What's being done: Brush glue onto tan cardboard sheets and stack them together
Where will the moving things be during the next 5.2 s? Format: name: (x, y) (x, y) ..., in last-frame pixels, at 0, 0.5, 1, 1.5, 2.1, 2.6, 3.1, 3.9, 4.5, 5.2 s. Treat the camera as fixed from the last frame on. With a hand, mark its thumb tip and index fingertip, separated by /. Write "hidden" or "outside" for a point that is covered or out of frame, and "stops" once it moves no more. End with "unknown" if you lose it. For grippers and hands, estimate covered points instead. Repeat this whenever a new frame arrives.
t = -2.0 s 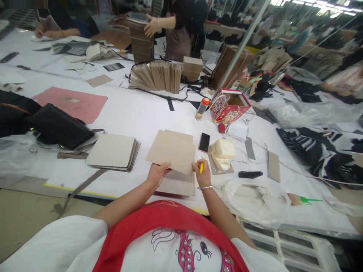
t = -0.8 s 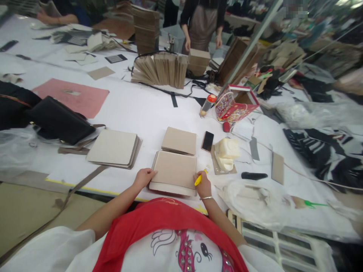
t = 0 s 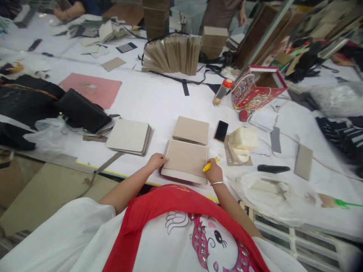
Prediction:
yellow-handled glue brush: (209, 165) (215, 152) (203, 147) (227, 170) (229, 162) (212, 168) (211, 148) (208, 149) (221, 153) (234, 152)
translucent cream strip: hidden hidden hidden hidden hidden (199, 168) (189, 147) stops
pale grey rounded panel: (128, 135) (128, 135) (128, 135) (128, 135) (128, 135) (128, 135) (128, 135) (128, 135) (128, 135) (170, 148)
left hand: (169, 159)/(164, 164) (175, 161)/(177, 158) (180, 168)/(181, 162) (180, 169)/(183, 163) (185, 169)/(186, 158) (191, 157)/(188, 157) (174, 143)/(172, 147) (173, 144)/(171, 148) (148, 144)/(139, 136) (173, 165)/(180, 160)
right hand: (206, 165)/(208, 163) (212, 148)/(210, 146) (197, 144)/(196, 146) (226, 169)/(226, 166) (226, 163)/(224, 158) (206, 171)/(206, 166) (204, 149)/(207, 146) (204, 148)/(207, 145) (214, 150)/(220, 147) (239, 148)/(231, 144)

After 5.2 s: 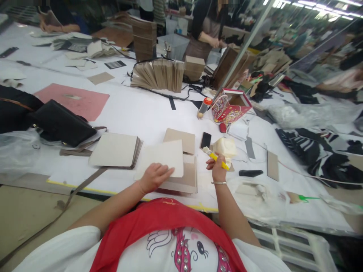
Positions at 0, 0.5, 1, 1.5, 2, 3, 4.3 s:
yellow-handled glue brush: (217, 159) (193, 159) (171, 158) (205, 157) (205, 202) (191, 129) (209, 149)
tan cardboard sheet: (181, 138) (181, 138) (181, 138) (181, 138) (181, 138) (181, 138) (186, 127)
pale grey rounded panel: (161, 159) (176, 171) stops
left hand: (164, 175)/(171, 170) (184, 197)/(188, 185) (184, 194)/(187, 183) (185, 193)/(187, 182) (184, 194)/(186, 182) (186, 148)/(184, 147) (185, 135)/(182, 130)

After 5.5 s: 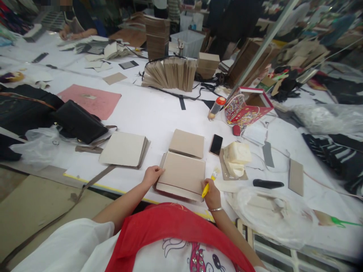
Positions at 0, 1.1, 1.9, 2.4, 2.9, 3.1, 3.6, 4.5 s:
yellow-handled glue brush: (207, 187) (204, 184) (211, 177) (217, 174) (196, 185) (194, 185) (195, 188) (195, 189)
left hand: (164, 170)/(161, 174) (165, 170)/(161, 175) (164, 168)/(161, 167) (169, 182)/(169, 173) (161, 185)/(159, 176) (160, 186)/(159, 176) (161, 186)/(159, 177) (160, 186)/(161, 180)
right hand: (203, 183)/(204, 182) (202, 182)/(203, 181) (205, 174)/(211, 172) (209, 168)/(209, 164) (194, 193)/(191, 190) (194, 194)/(192, 191) (194, 196)/(192, 192) (195, 196)/(194, 195)

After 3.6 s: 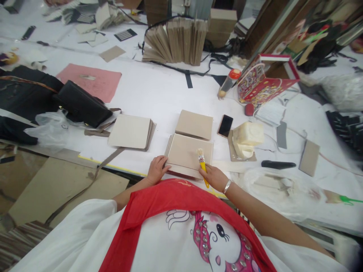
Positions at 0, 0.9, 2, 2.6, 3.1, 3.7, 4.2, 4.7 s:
yellow-handled glue brush: (204, 168) (203, 169) (203, 156) (204, 147) (221, 149) (224, 174) (224, 178) (242, 173)
left hand: (169, 166)/(168, 158) (169, 167)/(169, 161) (167, 167)/(168, 164) (174, 165)/(174, 163) (184, 167)/(187, 159) (184, 168)/(183, 159) (187, 172)/(194, 169) (223, 177)/(222, 174)
right hand: (203, 175)/(200, 172) (204, 175)/(202, 175) (197, 159)/(196, 152) (200, 145)/(196, 143) (216, 145)/(215, 147) (220, 174)/(221, 170) (222, 176)/(222, 173) (231, 171)/(234, 167)

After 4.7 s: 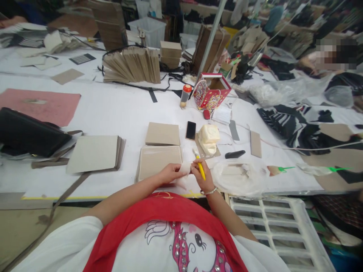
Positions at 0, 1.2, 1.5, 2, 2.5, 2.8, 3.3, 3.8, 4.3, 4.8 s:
yellow-handled glue brush: (200, 166) (180, 147) (180, 146) (179, 147) (184, 148) (173, 153) (176, 154) (187, 159) (174, 155) (175, 154)
translucent cream strip: (186, 168) (160, 149) stops
left hand: (187, 175)/(187, 172) (145, 149)/(142, 153) (145, 149)/(142, 154) (146, 150)/(142, 154) (144, 150)/(140, 148) (152, 162)/(153, 156) (151, 164)/(150, 158) (161, 161)/(162, 152) (160, 162)/(160, 161) (158, 163)/(158, 160)
right hand: (192, 167)/(194, 163) (174, 147)/(177, 144) (175, 147)/(177, 144) (176, 148)/(177, 144) (180, 149)/(183, 144) (172, 154)/(171, 150) (177, 156)/(173, 153) (184, 160)/(183, 157) (175, 160)/(172, 158) (175, 160)/(172, 157)

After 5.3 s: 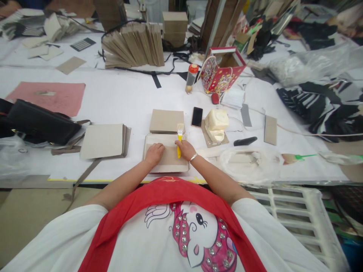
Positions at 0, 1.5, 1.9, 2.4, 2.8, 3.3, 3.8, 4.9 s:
yellow-handled glue brush: (179, 141) (180, 159) (183, 157) (192, 147) (188, 157) (190, 155) (183, 155) (152, 147)
tan cardboard sheet: (168, 155) (164, 152) (164, 150) (165, 145) (165, 149) (166, 151) (165, 151) (167, 148)
left hand: (164, 150)/(165, 150) (144, 168)/(140, 166) (145, 168)/(140, 165) (144, 167)/(141, 165) (144, 160)/(145, 163) (147, 161)/(146, 165) (147, 161)/(145, 166) (108, 155)/(110, 149)
right hand: (179, 147)/(177, 144) (180, 164)/(177, 163) (183, 161)/(177, 159) (187, 152)/(183, 148) (186, 160)/(180, 157) (185, 155)/(186, 152) (184, 158)/(180, 154) (147, 155)/(147, 150)

